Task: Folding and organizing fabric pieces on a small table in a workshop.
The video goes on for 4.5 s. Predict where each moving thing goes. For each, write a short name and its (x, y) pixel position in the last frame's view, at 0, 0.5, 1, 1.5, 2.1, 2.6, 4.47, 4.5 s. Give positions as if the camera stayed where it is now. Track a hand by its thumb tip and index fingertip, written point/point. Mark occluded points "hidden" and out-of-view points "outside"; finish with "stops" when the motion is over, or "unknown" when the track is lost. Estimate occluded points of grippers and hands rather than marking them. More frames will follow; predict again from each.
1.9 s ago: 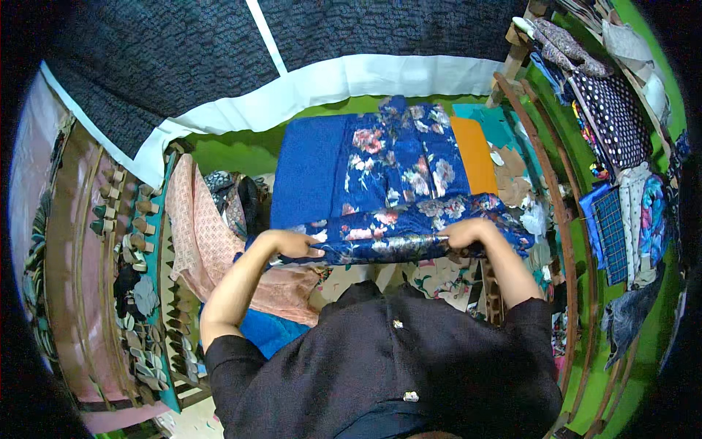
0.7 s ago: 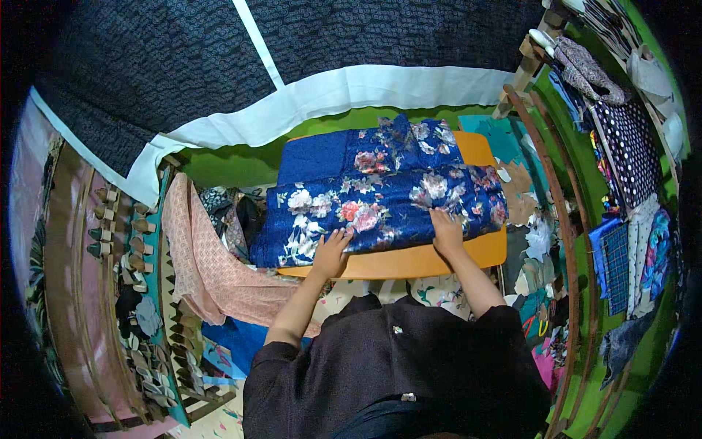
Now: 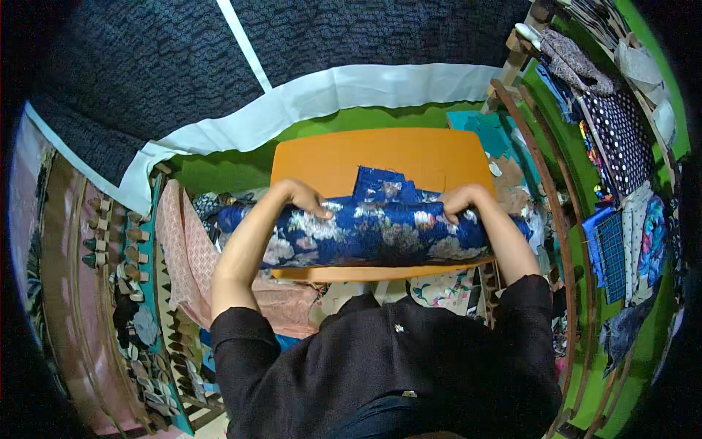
blue floral fabric: (375, 228) (374, 203) (382, 210) (406, 173) (434, 97) (395, 189) (482, 254) (491, 264)
left hand: (331, 221)/(328, 209) (378, 179)/(374, 156) (396, 193)/(391, 173) (400, 104)/(390, 115) (369, 124)/(374, 129) (336, 199)/(319, 187) (465, 239)/(462, 227) (474, 249)/(471, 238)
right hand: (456, 223)/(451, 219) (413, 214)/(410, 205) (405, 245)/(392, 256) (463, 167)/(459, 164) (475, 158)/(467, 156) (420, 230)/(449, 218) (485, 294)/(486, 292) (492, 305)/(494, 303)

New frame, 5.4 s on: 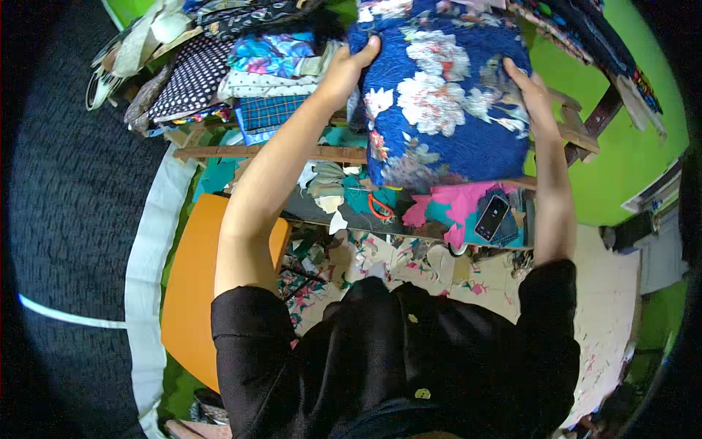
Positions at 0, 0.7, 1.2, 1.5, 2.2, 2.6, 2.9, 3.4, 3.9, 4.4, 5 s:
blue floral fabric: (444, 97) (415, 78) (408, 71) (408, 67) (399, 85) stops
pink lace fabric: (195, 430) (195, 430) (195, 430) (195, 430) (195, 430) (195, 430) (195, 430) outside outside outside (200, 438)
left hand: (376, 37)/(386, 46) (345, 12)/(338, 22) (394, 91)/(394, 58) (389, 106)/(390, 73) (272, 358)/(273, 366) (252, 407)/(249, 409) (231, 430)/(224, 433) outside outside (217, 438)/(211, 435) outside
right hand: (511, 59)/(501, 65) (467, 44)/(460, 46) (423, 64)/(425, 40) (420, 72)/(425, 44) (294, 248)/(287, 234) (235, 359)/(220, 349) (228, 393)/(215, 386) (230, 402)/(216, 396) (230, 417)/(218, 412) (220, 424)/(212, 418) (199, 329)/(191, 322)

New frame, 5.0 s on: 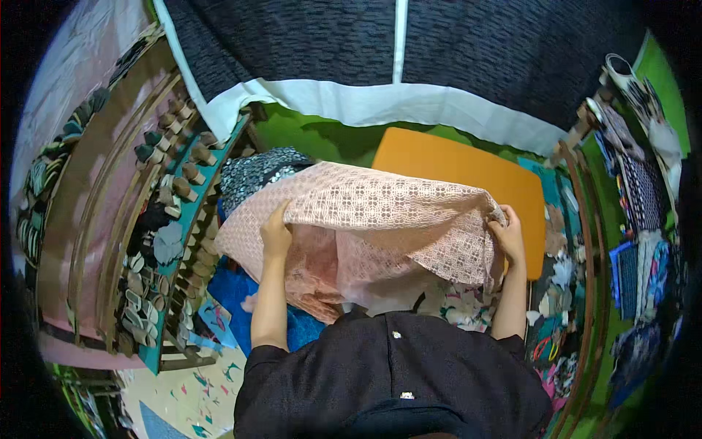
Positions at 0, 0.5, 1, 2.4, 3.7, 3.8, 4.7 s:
pink lace fabric: (367, 225) (480, 235) (441, 262) (467, 234) (442, 244) (422, 243) (435, 229)
left hand: (283, 220)/(288, 201) (452, 118)/(458, 92) (462, 185)/(455, 172) (475, 309)/(476, 282) (466, 273)/(469, 248) (470, 267)/(473, 245) (514, 195)/(508, 190)
right hand: (490, 223)/(493, 212) (654, 231)/(655, 234) (553, 261)/(580, 249) (563, 184)/(564, 158) (526, 314)/(519, 311) (519, 231)/(508, 222) (437, 313)/(491, 270)

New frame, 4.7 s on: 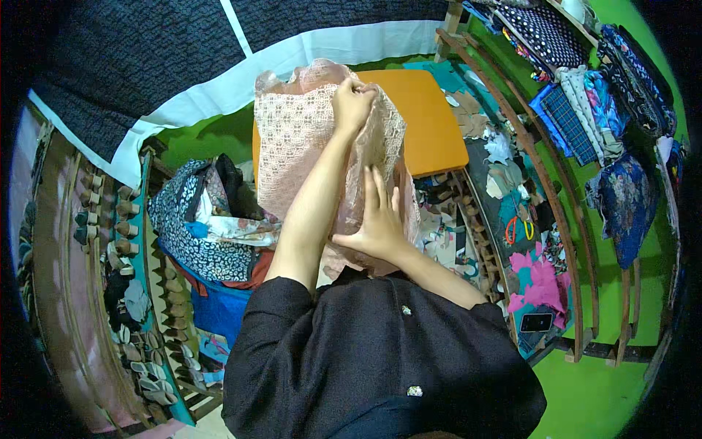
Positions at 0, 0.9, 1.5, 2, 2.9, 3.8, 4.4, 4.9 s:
pink lace fabric: (335, 165) (329, 172) (329, 212) (377, 215) (334, 183) (321, 126) (335, 90) (335, 114)
left hand: (371, 91)/(364, 89) (378, 188)/(372, 163) (365, 215)/(367, 200) (267, 258)/(260, 239) (202, 129)/(230, 136) (223, 102)/(230, 85) (260, 58)/(258, 57) (302, 107)/(294, 95)
right hand: (337, 237)/(368, 170) (407, 156)/(395, 149) (417, 192)/(417, 176) (498, 168)/(500, 160) (454, 115)/(452, 101) (427, 48)/(419, 30) (435, 27)/(434, 14) (382, 83)/(392, 63)

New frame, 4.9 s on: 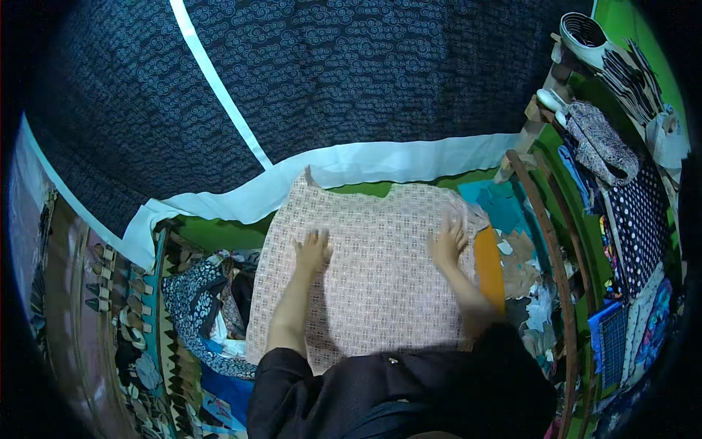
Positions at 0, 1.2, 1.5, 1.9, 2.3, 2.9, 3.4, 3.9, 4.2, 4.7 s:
pink lace fabric: (371, 274) (368, 269) (372, 275) (372, 279) (372, 274) (382, 276) (384, 283) (376, 295) (375, 302) (376, 321)
left hand: (332, 250)/(324, 229) (350, 334)/(342, 313) (348, 350)/(342, 330) (340, 346)/(338, 329) (351, 310)/(346, 291) (299, 322)/(300, 319) (283, 231)/(280, 225) (271, 250)/(248, 246) (277, 338)/(257, 330) (278, 350)/(276, 349)
right hand: (434, 240)/(450, 214) (436, 302)/(445, 283) (435, 324)/(448, 303) (448, 340)/(479, 336) (474, 268)/(490, 260) (481, 222)/(500, 215) (475, 293)/(485, 286) (472, 258)/(497, 243) (461, 339)/(491, 334) (487, 346)/(488, 341)

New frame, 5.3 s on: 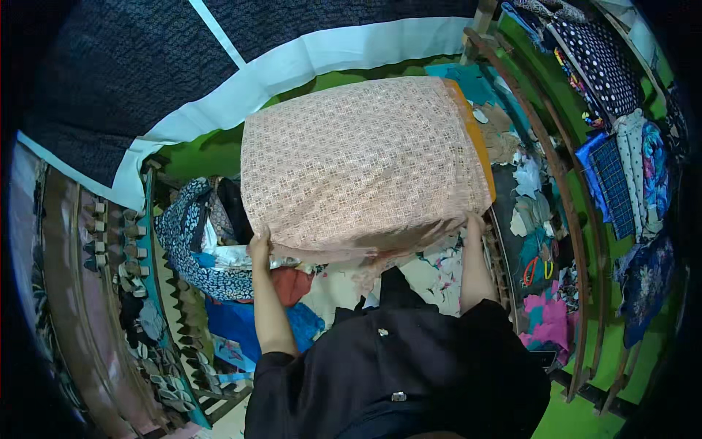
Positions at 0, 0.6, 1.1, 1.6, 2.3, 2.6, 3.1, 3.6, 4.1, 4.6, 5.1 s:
pink lace fabric: (362, 173) (351, 171) (363, 176) (370, 172) (352, 165) (355, 163) (351, 163) (341, 159) (342, 155) (347, 153) (346, 164)
left hand: (267, 227)/(271, 232) (264, 229)/(268, 230) (221, 212)/(231, 206) (247, 227)/(253, 236) (337, 187)/(334, 181) (310, 153)/(302, 147) (295, 147)/(288, 138) (385, 184)/(354, 152) (353, 155)/(350, 148) (336, 138)/(334, 133) (366, 145)/(365, 132)
right hand: (469, 209)/(475, 209) (437, 206)/(453, 205) (504, 182)/(496, 182) (512, 196)/(512, 196) (452, 190)/(470, 185) (448, 206)/(449, 209) (431, 188)/(445, 172) (402, 148)/(423, 138) (409, 145)/(419, 143) (417, 169)/(414, 165) (449, 203)/(463, 196)

